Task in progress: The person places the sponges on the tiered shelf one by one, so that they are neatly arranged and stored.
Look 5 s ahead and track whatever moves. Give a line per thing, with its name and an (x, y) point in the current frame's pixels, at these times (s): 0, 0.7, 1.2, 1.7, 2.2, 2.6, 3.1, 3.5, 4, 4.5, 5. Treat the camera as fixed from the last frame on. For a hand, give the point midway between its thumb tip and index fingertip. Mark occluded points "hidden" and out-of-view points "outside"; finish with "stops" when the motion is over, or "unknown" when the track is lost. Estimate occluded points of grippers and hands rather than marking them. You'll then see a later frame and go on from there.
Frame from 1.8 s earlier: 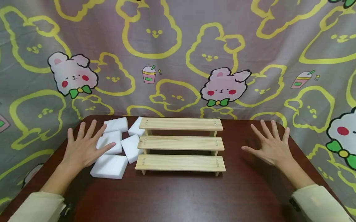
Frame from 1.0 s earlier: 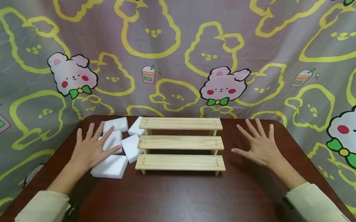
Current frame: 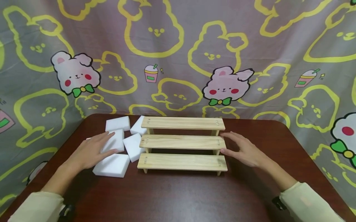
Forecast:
white rectangular sponge: hidden (93, 149) (90, 151) (87, 156) (84, 151) (92, 142) (104, 138) (110, 132) (116, 126) (124, 125) (135, 124)
left hand: (114, 142) (96, 145) (89, 147) (79, 152) (78, 153) (87, 145) (98, 137) (103, 133) (108, 129) (119, 127) (130, 126)

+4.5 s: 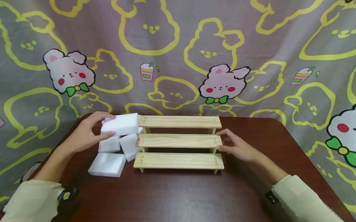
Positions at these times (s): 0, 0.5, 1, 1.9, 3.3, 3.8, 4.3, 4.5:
white rectangular sponge: (120, 125) (130, 123) (141, 122) (152, 123) (165, 120) (168, 121) (175, 121) (178, 120)
left hand: (114, 126) (125, 125) (135, 123) (146, 124) (160, 121) (163, 120) (169, 121) (172, 120)

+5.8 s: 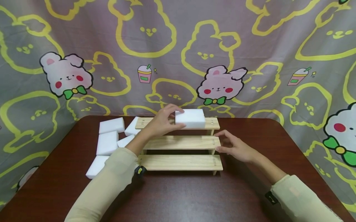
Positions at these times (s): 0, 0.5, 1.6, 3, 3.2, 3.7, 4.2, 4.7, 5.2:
left hand: (184, 119) (188, 119) (190, 120) (188, 118) (183, 117) (166, 120) (153, 122) (134, 121) (119, 128)

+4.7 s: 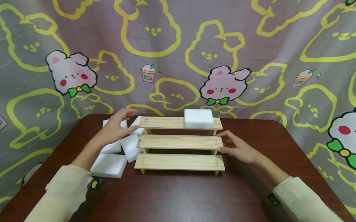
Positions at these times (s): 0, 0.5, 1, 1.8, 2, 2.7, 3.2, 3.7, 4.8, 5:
white rectangular sponge: (112, 147) (112, 147) (112, 142) (104, 144) (103, 145) (98, 147) (97, 147) (95, 146) (106, 134) (108, 132)
left hand: (137, 120) (122, 127) (111, 140) (96, 143) (93, 145) (90, 148) (89, 148) (88, 148) (96, 135) (98, 133)

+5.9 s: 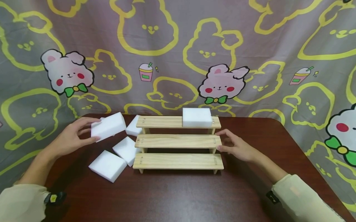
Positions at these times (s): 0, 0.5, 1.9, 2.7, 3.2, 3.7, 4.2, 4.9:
white rectangular sponge: (108, 127) (109, 125) (133, 118) (145, 117) (150, 117) (155, 117) (159, 117) (161, 117)
left hand: (99, 131) (100, 129) (124, 120) (137, 119) (142, 119) (147, 119) (151, 119) (153, 119)

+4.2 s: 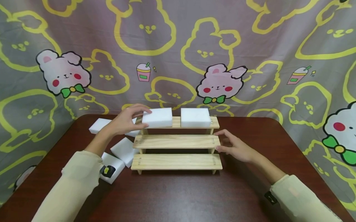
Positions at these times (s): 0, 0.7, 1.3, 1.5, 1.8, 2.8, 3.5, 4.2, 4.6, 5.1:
white rectangular sponge: (101, 126) (101, 126) (101, 126) (101, 126) (101, 126) (101, 126) (101, 126) (101, 126) (103, 128) (101, 136)

